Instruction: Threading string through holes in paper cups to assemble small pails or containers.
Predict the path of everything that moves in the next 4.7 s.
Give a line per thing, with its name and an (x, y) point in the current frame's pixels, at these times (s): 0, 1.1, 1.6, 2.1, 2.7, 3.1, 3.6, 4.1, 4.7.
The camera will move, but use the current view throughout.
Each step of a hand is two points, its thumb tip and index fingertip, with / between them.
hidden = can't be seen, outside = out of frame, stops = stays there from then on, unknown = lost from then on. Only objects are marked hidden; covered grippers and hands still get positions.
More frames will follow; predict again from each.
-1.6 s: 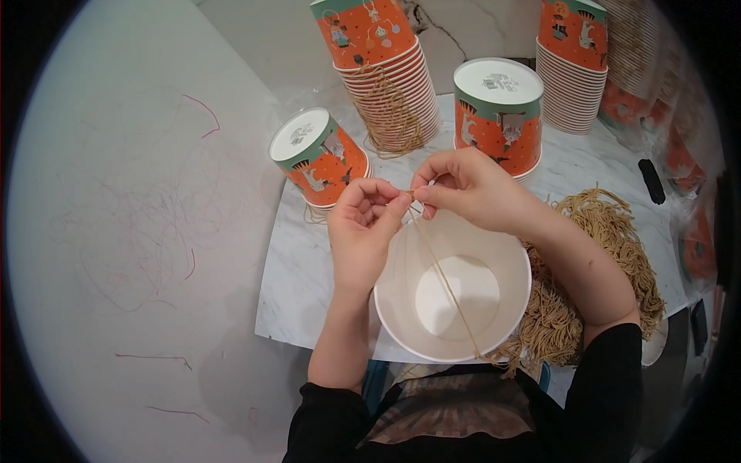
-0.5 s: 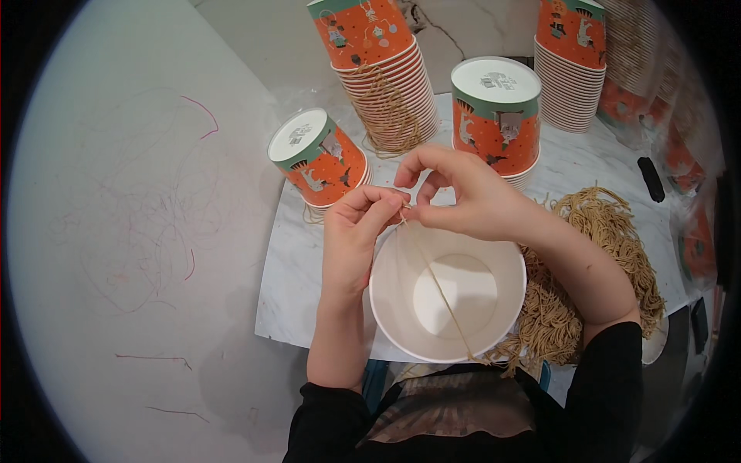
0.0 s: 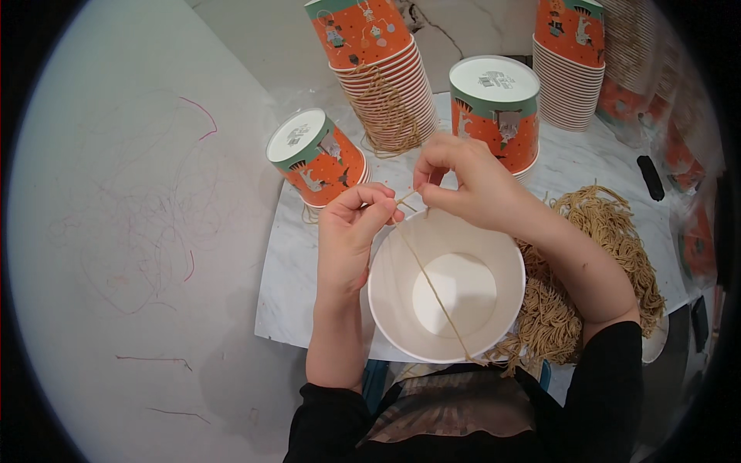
orange paper pail with green band: (446, 285) (444, 289) (449, 289) (448, 290) (451, 289) (455, 295) (444, 296) (448, 266) (457, 244)
tan twine string: (428, 279) (432, 284) (433, 280) (435, 277) (436, 281) (414, 283) (379, 284) (424, 265) (413, 236)
left hand: (388, 201)/(390, 201) (383, 196)/(390, 192) (388, 189)/(396, 187) (397, 195)/(390, 191) (396, 212)/(372, 208) (374, 228)/(340, 249) (342, 226)/(338, 206) (397, 215)/(391, 199) (392, 234)/(387, 231)
right hand: (424, 192)/(427, 188) (413, 203)/(405, 184) (414, 199)/(413, 186) (413, 211)/(414, 201) (416, 210)/(413, 199) (427, 215)/(424, 212) (436, 211)/(436, 212) (422, 216)/(422, 204) (424, 224)/(422, 213)

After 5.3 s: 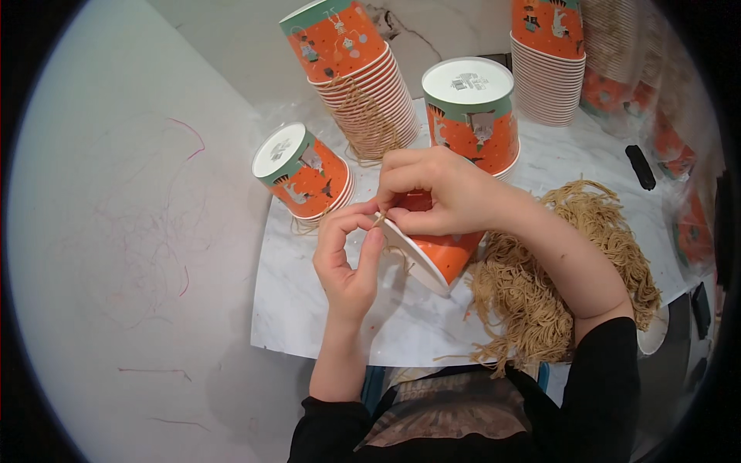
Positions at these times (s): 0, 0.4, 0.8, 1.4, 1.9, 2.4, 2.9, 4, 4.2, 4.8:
orange paper pail with green band: (433, 245) (431, 243) (431, 242) (426, 238) (430, 232) (375, 174) (315, 147) (288, 157) (289, 158) (295, 168)
tan twine string: (383, 231) (384, 234) (383, 237) (373, 252) (377, 240) (381, 227) (385, 214) (323, 215) (322, 210) (328, 218)
left hand: (376, 230)/(371, 226) (376, 231)/(374, 224) (372, 239)/(374, 237) (358, 237)/(358, 221) (379, 240)/(372, 202) (334, 219)/(344, 192) (290, 212)/(316, 192) (276, 198)/(273, 196) (282, 199)/(281, 198) (293, 205)/(284, 202)
right hand: (397, 217)/(394, 208) (397, 219)/(398, 209) (396, 223)/(398, 214) (401, 209)/(391, 199) (440, 193)/(454, 160) (436, 193)/(399, 176) (378, 167)/(337, 153) (296, 139)/(275, 135) (296, 143)/(278, 138) (408, 126)/(410, 102)

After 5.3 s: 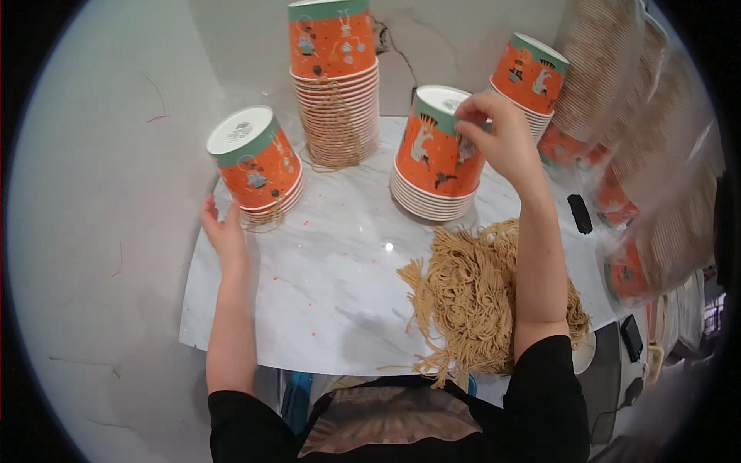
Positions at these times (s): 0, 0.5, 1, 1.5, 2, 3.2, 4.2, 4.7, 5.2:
orange paper pail with green band: (442, 141) (434, 135) (418, 131) (428, 135) (431, 133) (538, 39) (340, 158) (350, 189) (346, 204)
short stack of orange paper pails: (432, 197) (413, 199) (417, 209) (425, 209) (428, 207) (437, 155) (424, 152) stops
left hand: (234, 201)/(213, 195) (282, 213)/(247, 187) (394, 259)/(388, 203) (405, 243)/(394, 193) (406, 228)/(399, 187) (409, 225)/(402, 178) (319, 238)/(277, 180) (342, 233)/(324, 194) (346, 233)/(324, 199)
right hand: (460, 128)/(464, 116) (458, 114)/(462, 102) (438, 127)/(439, 115) (438, 125)/(440, 115) (435, 128)/(436, 120) (612, 91)/(607, 75) (408, 149)/(415, 153) (359, 230)/(341, 209) (359, 226)/(343, 210)

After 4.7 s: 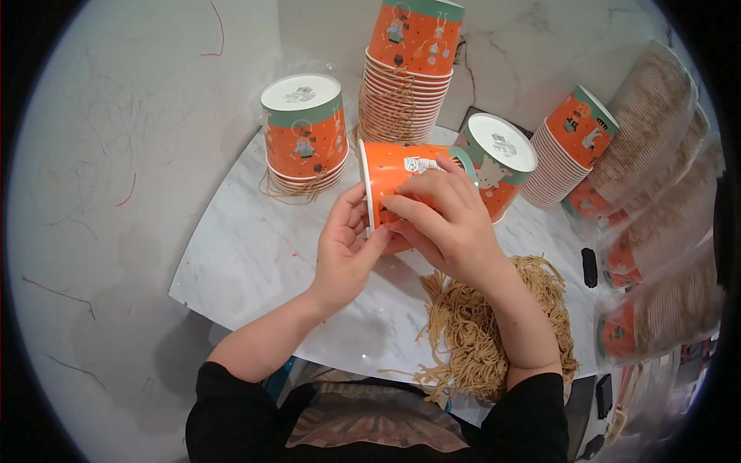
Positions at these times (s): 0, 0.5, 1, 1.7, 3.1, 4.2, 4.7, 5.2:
orange paper pail with green band: (411, 185) (400, 199) (401, 204) (406, 187) (397, 219) (406, 217) (401, 215) (399, 209)
left hand: (388, 226)/(377, 182) (389, 228)/(374, 188) (387, 228)/(383, 219) (339, 214)/(360, 180) (363, 208)/(373, 189) (367, 199)/(381, 186) (350, 193)/(357, 194) (338, 183)/(343, 186)
right hand: (405, 228)/(399, 203) (402, 223)/(396, 204) (403, 223)/(400, 200) (418, 235)/(429, 144) (408, 228)/(397, 200) (415, 224)/(406, 190) (414, 225)/(399, 190) (455, 230)/(459, 217)

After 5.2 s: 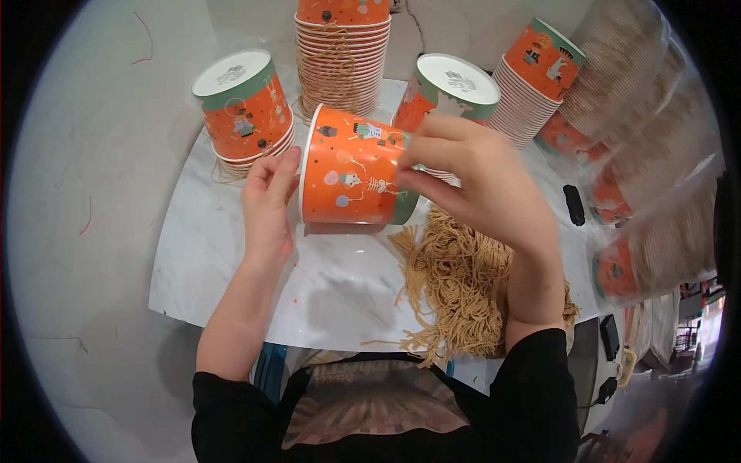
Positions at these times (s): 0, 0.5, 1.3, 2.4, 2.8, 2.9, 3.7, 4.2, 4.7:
orange paper pail with green band: (357, 169) (367, 180) (350, 166) (345, 159) (353, 171) (355, 171) (356, 175) (355, 178) (350, 179)
tan twine string: hidden hidden (417, 126) (361, 219) (344, 166) (347, 163) (350, 230) (351, 237) (342, 171)
left hand: (287, 153)/(294, 155) (304, 165)/(318, 154) (310, 162)/(317, 136) (318, 172)/(332, 176) (319, 175)/(332, 175) (318, 177)/(325, 164) (325, 180)/(340, 157) (328, 175)/(347, 161) (314, 170)/(332, 167)
right hand: (415, 179)/(417, 164) (462, 222)/(463, 215) (356, 18)/(358, 24) (346, 176)/(342, 166) (355, 169)/(353, 156) (363, 160)/(363, 147) (367, 164)/(362, 154) (358, 165)/(363, 158) (369, 171)/(367, 158)

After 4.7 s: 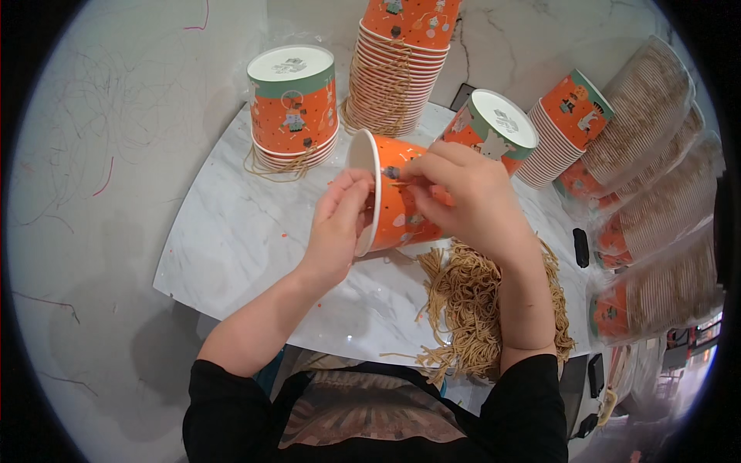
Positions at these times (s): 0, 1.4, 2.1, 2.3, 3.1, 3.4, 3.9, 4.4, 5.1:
orange paper pail with green band: (397, 194) (427, 283) (430, 279) (430, 289) (416, 281) (414, 280) (416, 280) (422, 297) (414, 296)
tan twine string: (391, 185) (384, 196) (371, 169) (380, 188) (369, 189) (371, 198) (375, 199) (380, 207) (379, 212)
left hand: (361, 179)/(378, 179) (375, 188)/(395, 186) (366, 185)/(378, 155) (376, 194)/(387, 174) (371, 199)/(378, 178) (367, 205)/(375, 184) (360, 196)/(355, 183) (367, 202)/(352, 205) (370, 195)/(352, 205)
right hand: (419, 190)/(420, 177) (410, 203)/(405, 196) (421, 169)/(415, 169) (415, 184)/(413, 175) (403, 190)/(402, 178) (396, 192)/(398, 180) (412, 203)/(404, 201) (386, 237)/(399, 206) (379, 230)/(401, 208)

